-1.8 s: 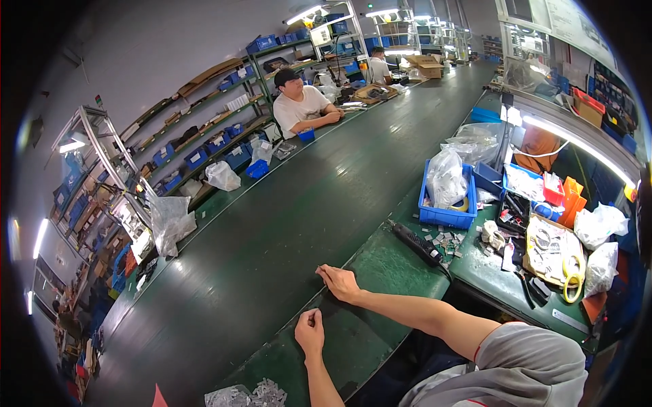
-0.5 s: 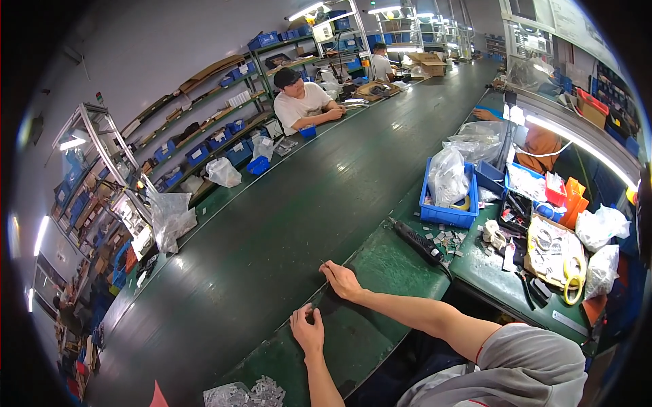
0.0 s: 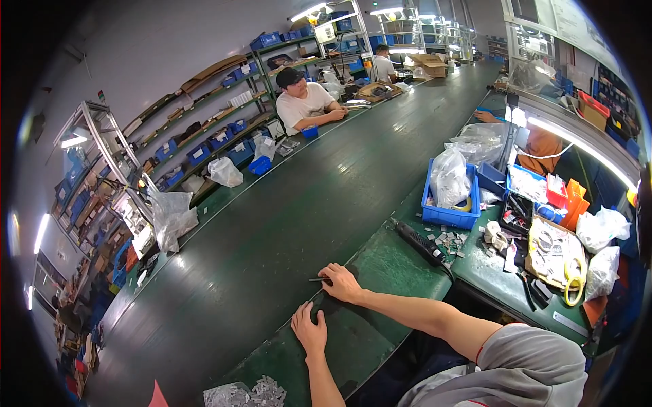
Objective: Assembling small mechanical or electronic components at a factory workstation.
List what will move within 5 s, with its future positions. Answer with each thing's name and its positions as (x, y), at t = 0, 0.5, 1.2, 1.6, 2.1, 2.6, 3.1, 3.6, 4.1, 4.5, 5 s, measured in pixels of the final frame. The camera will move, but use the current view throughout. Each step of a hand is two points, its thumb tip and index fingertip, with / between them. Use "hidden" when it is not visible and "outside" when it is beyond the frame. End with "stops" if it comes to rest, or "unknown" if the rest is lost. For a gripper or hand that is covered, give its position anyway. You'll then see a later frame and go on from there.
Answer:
metal tweezers: (320, 279) (315, 271) (318, 268) (324, 266) (325, 259) (328, 257) (317, 268) (322, 263) (317, 268) (308, 273) (306, 270)
left hand: (317, 314)/(308, 305) (317, 314)/(310, 307) (318, 314)/(311, 307) (316, 314)/(309, 307) (316, 301)/(305, 293) (327, 258)/(332, 255) (315, 265)/(327, 259) (314, 260)/(331, 259) (307, 267)/(320, 261) (298, 270)/(308, 270) (306, 265)/(320, 265)
right hand: (320, 282)/(318, 274) (319, 277)/(317, 271) (323, 275)/(318, 265) (323, 271)/(325, 265) (325, 263)/(324, 263) (330, 263)/(329, 262) (322, 271)/(321, 277) (327, 268)/(324, 275) (320, 271)/(317, 279) (316, 278)/(312, 280) (320, 270)/(320, 279)

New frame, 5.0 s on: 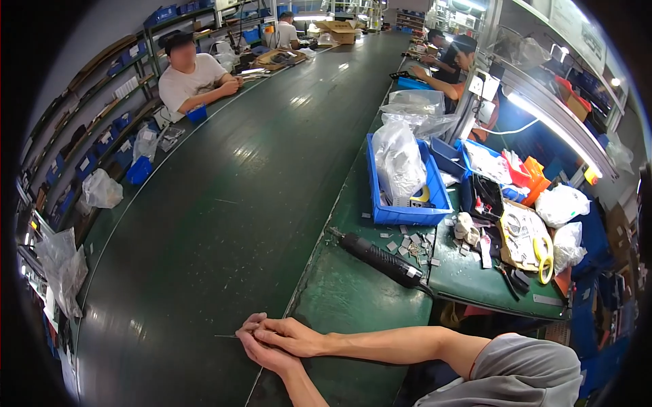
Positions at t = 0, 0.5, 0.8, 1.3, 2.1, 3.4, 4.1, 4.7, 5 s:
metal tweezers: (236, 336) (234, 329) (238, 320) (252, 282) (244, 295) hidden (245, 297) (263, 313) (254, 309)
left hand: (234, 331)/(253, 325) (239, 333)/(247, 317) (248, 321)/(252, 313) (264, 307)/(257, 304) (257, 304)/(256, 303) (262, 314)/(253, 305) (253, 315)/(250, 304) (255, 317)/(245, 306) (253, 317)/(234, 304)
right hand: (256, 334)/(259, 340) (259, 334)/(252, 333) (269, 317)/(262, 316) (275, 300)/(269, 301) (277, 294)/(269, 289) (274, 316)/(265, 306) (265, 318)/(255, 305) (268, 317)/(259, 300) (267, 318)/(259, 299)

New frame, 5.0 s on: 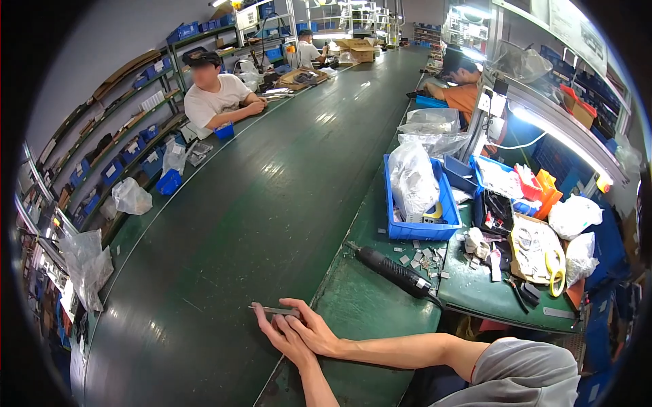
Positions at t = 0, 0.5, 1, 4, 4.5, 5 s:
left hand: (273, 317)/(257, 306) (272, 321)/(258, 309) (268, 324)/(252, 318) (265, 316)/(270, 310) (264, 316)/(269, 310) (268, 317)/(276, 312)
right hand: (286, 319)/(280, 302) (289, 315)/(283, 305) (287, 322)/(281, 313) (220, 279)/(222, 258) (231, 288)/(245, 271) unknown

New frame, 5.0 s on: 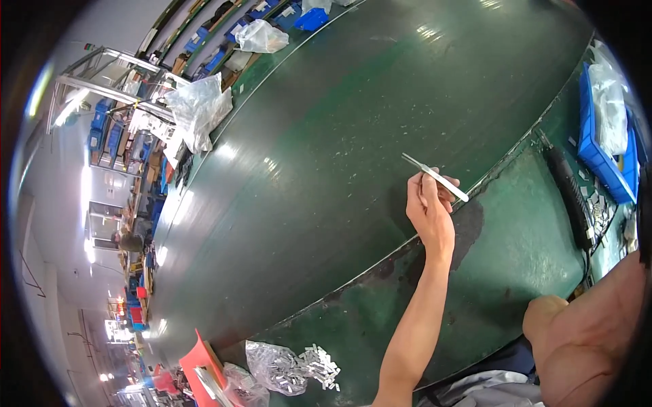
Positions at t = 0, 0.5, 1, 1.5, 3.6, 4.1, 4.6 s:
metal tweezers: (436, 177) (433, 158) (481, 202) (438, 159) (448, 162) (435, 165) (441, 167)
left hand: (424, 170)/(434, 167) (431, 159)/(440, 154) (475, 221)/(478, 170) (424, 157)/(437, 156) (436, 163)/(448, 164) (431, 161)/(442, 162) (428, 167)/(439, 167)

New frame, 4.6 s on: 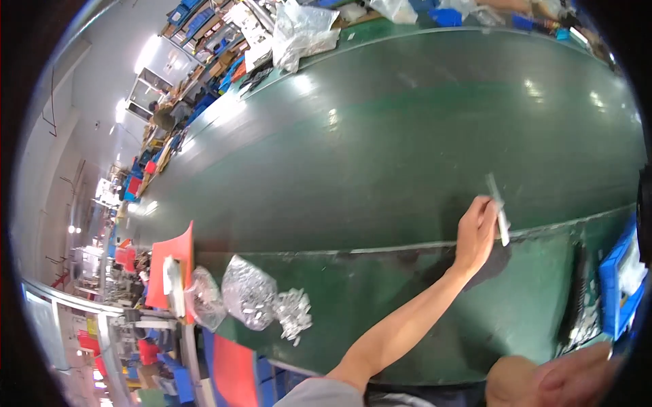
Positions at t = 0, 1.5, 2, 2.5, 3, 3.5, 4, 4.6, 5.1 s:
metal tweezers: (499, 209) (484, 204) (481, 201) (478, 199) (478, 192) (492, 205) (472, 195) (477, 197) (482, 199)
clear plastic bag of white parts: (632, 273) (632, 273) (632, 273) (632, 273) (632, 273) (637, 254) (631, 237) hidden (636, 258)
left hand: (490, 201)/(497, 208) (480, 193)/(485, 192) (476, 189)/(482, 190) (474, 186)/(481, 187) (470, 180)/(478, 181) (486, 193)/(485, 199) (469, 187)/(471, 195) (472, 188)/(472, 199) (480, 189)/(478, 198)

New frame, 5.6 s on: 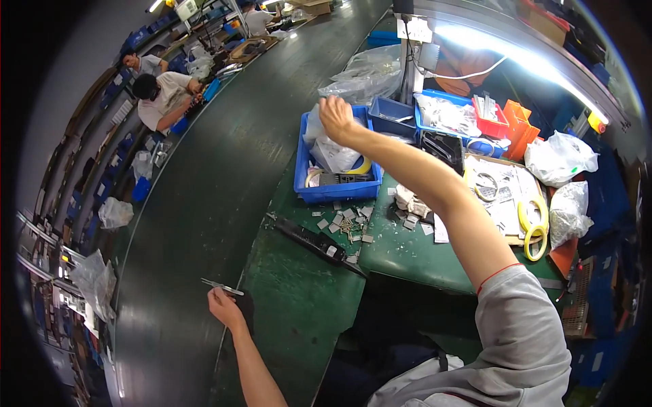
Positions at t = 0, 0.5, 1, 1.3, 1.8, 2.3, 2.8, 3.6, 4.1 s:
metal tweezers: (223, 288) (226, 281) (223, 279) (233, 315) (246, 328) (238, 322) (220, 321) (216, 326) (215, 311)
left hand: (212, 287)/(219, 288) (215, 282)/(221, 283) (212, 281)/(219, 283) (220, 317)/(230, 314) (235, 330)/(245, 330) (230, 327)/(238, 322) (220, 332)/(224, 324) (210, 337)/(213, 326) (220, 330)/(218, 324)
right hand: (320, 125)/(322, 115) (318, 150)/(314, 142) (355, 231)/(356, 219) (351, 247)/(349, 239) (345, 240)/(337, 231) (287, 279)/(277, 270) (236, 328)/(235, 324) (218, 314)/(217, 313) (217, 302)/(214, 302)

